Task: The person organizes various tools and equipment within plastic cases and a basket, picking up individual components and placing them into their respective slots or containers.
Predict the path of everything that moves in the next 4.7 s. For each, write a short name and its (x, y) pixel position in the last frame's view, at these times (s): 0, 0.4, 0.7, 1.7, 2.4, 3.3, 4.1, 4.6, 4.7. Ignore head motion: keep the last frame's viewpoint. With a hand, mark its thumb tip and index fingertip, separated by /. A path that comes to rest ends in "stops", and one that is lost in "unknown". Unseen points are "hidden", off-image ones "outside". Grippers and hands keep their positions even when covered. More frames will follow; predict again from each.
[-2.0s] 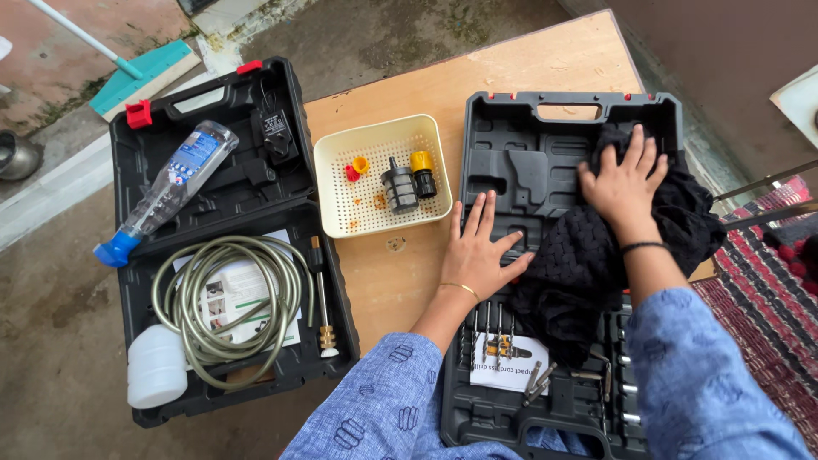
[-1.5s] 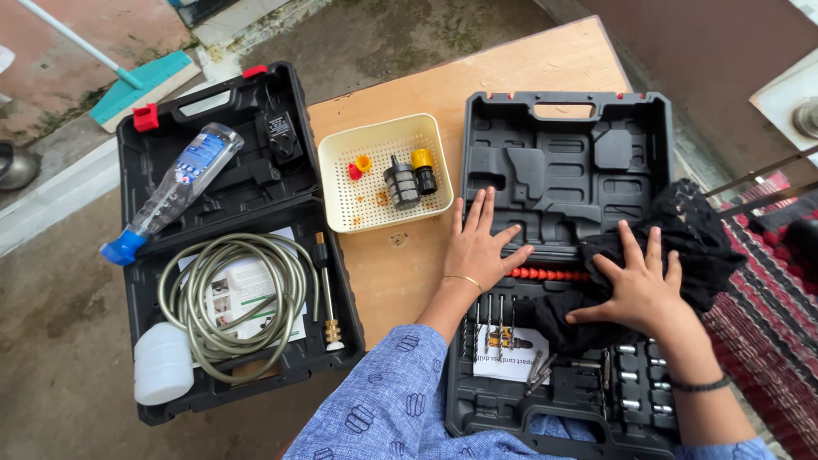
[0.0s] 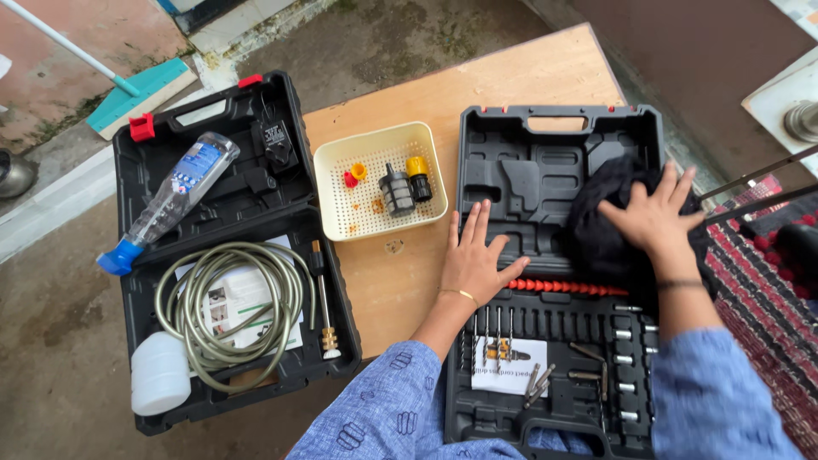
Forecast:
black cloth: (620, 230) (607, 242) (666, 92) (463, 97) (564, 72) (551, 87) (502, 201) (446, 331) (432, 337)
black drill kit case with sockets: (560, 279) (560, 282) (566, 283) (565, 261) (569, 268) (565, 278) (570, 275) (579, 295) (579, 295)
left hand: (525, 261)/(504, 239) (524, 243)/(499, 199) (528, 248)/(512, 194) (517, 236)/(514, 187) (527, 235)/(518, 187) (526, 239)/(519, 194) (532, 232)/(520, 186) (448, 342)/(442, 294) (430, 339)/(421, 309)
right hand: (601, 211)/(631, 193) (638, 258)/(650, 232) (707, 86)/(711, 68) (474, 100)/(476, 76) (553, 92)/(553, 62) (583, 103)/(596, 83) unknown

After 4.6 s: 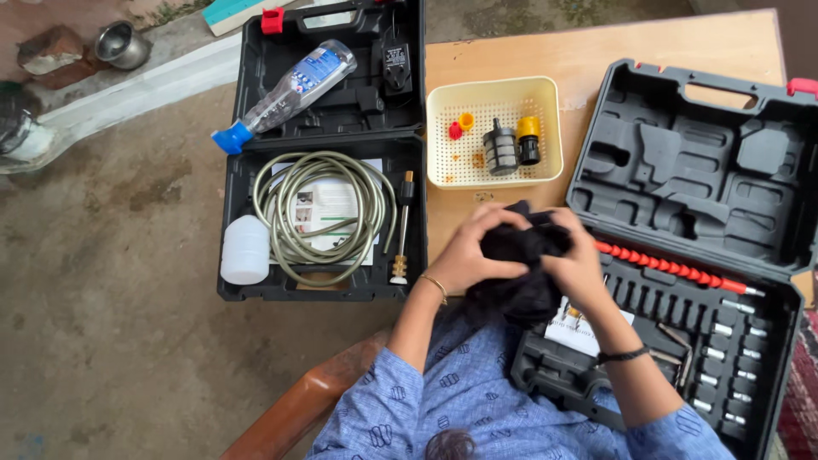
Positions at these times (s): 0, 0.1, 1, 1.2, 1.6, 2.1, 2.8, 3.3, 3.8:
black cloth: (521, 262) (504, 265) (489, 211) stops
black drill kit case with sockets: (677, 256) (677, 256) (651, 217) (650, 214) (644, 231) stops
left hand: (519, 273)/(524, 227) (499, 269)/(498, 238) (546, 260)/(551, 249) (529, 232)/(524, 227) (535, 220)/(544, 209) (559, 292)/(572, 272) (559, 291)/(563, 277) (562, 288)/(565, 281) outside
right hand: (535, 258)/(540, 221) (515, 266)/(517, 231) (709, 321)/(722, 303) (713, 318)/(726, 305) (690, 308)/(701, 297) (571, 294)/(582, 267) (579, 294)/(586, 280) (590, 313)/(589, 301) (610, 325)/(610, 306)

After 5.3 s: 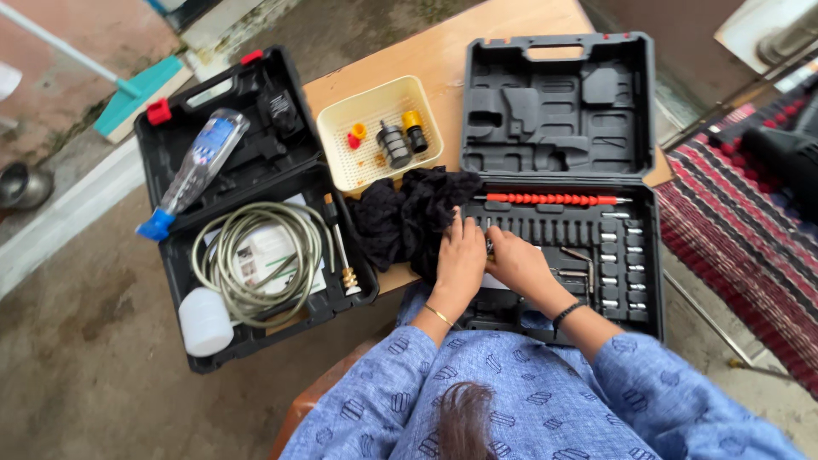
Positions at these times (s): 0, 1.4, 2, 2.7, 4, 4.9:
left hand: (474, 246)/(473, 232) (482, 263)/(473, 248) (491, 261)/(477, 240) (487, 246)/(474, 240) (479, 247)/(471, 246) (471, 237)/(463, 224)
right hand: (481, 259)/(492, 240) (491, 248)/(502, 261) (507, 234)/(512, 251) (537, 275)/(555, 282) (484, 252)/(477, 234) (502, 245)/(501, 240)

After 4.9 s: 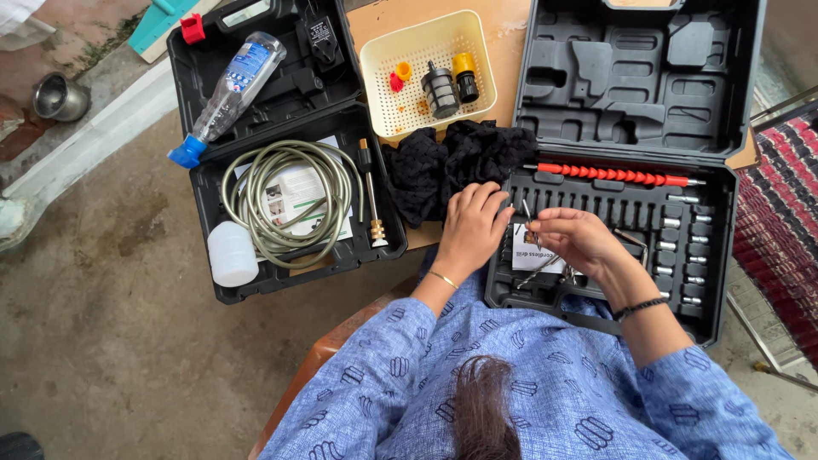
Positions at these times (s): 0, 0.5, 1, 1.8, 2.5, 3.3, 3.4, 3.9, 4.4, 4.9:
black cloth: (450, 164) (441, 159) (438, 163) (438, 163) (428, 169) (437, 173) stops
left hand: (512, 211)/(505, 195) (524, 187)/(504, 150) (526, 188)/(505, 155) (524, 188)/(508, 155) (496, 173)/(489, 155) (512, 192)/(504, 158) (514, 192)/(504, 160) (509, 189)/(504, 160) (506, 183)/(501, 160) (506, 179)/(499, 160)
right hand: (543, 221)/(542, 215) (522, 215)/(529, 210) (517, 215)/(533, 219) (512, 218)/(529, 223) (510, 226)/(514, 229) (504, 224)/(516, 225) (504, 222)/(517, 224) (503, 220)/(516, 228) (501, 221)/(515, 231) (500, 227)/(515, 236)

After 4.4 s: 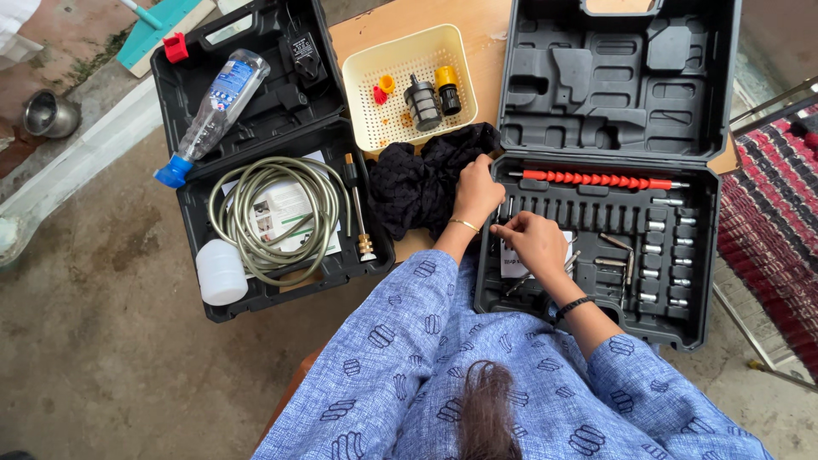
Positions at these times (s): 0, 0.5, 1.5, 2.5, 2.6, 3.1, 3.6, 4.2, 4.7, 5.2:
dark twist drill bit: (518, 285) (518, 285) (556, 260) (522, 235) (520, 233) (531, 230) (532, 223) (532, 214) stops
left hand: (498, 188)/(491, 166) (497, 185)/(489, 166) (540, 258)/(541, 248) (525, 205)/(524, 203) (525, 202)/(524, 201) (536, 212)/(534, 206) (531, 197)/(525, 178) (531, 196)/(531, 191) (529, 190)/(527, 182) (550, 258)/(558, 242)
right hand: (493, 228)/(508, 237) (492, 234)/(508, 242) (564, 267)/(568, 253) (524, 238)/(532, 233) (519, 239)/(531, 236) (527, 249)/(527, 251) (531, 231)/(546, 235) (527, 221)/(545, 227) (528, 221)/(544, 225) (598, 276)/(601, 254)

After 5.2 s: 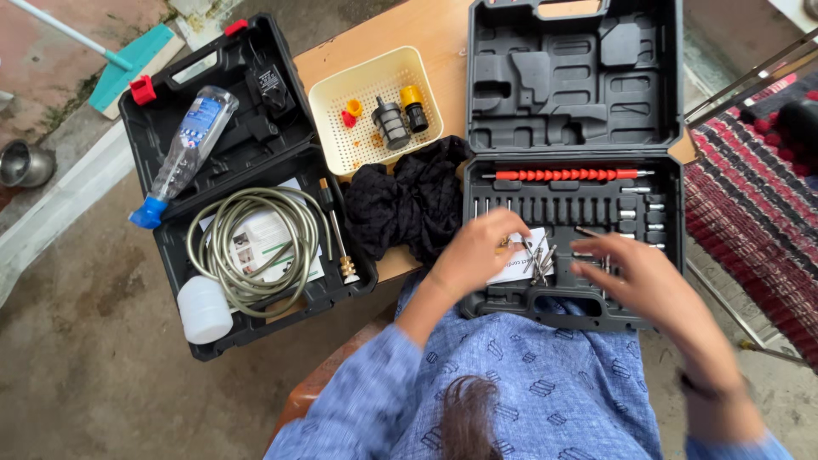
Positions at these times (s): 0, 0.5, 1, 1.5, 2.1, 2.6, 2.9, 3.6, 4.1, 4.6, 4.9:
thin silver drill bit: (528, 248) (535, 283) (528, 260) (510, 222) (526, 213) stops
left hand: (525, 258)/(532, 242) (368, 298)/(381, 257) (527, 256)/(539, 241) (503, 223)/(509, 208) (510, 222)/(523, 195) (519, 217)/(522, 198) (513, 235)/(526, 220) (531, 255)/(531, 249) (504, 196)/(501, 187) (495, 185)/(499, 185) (502, 216)/(500, 194)
right hand: (572, 272)/(575, 250) (615, 387)/(602, 349) (557, 250)/(556, 241) (540, 225)/(543, 216) (521, 226)/(529, 219) (524, 234)/(525, 229) (547, 259)/(550, 238) (548, 258)/(547, 247) (507, 230)/(511, 228) (525, 232)/(531, 227) (558, 257)/(558, 241)

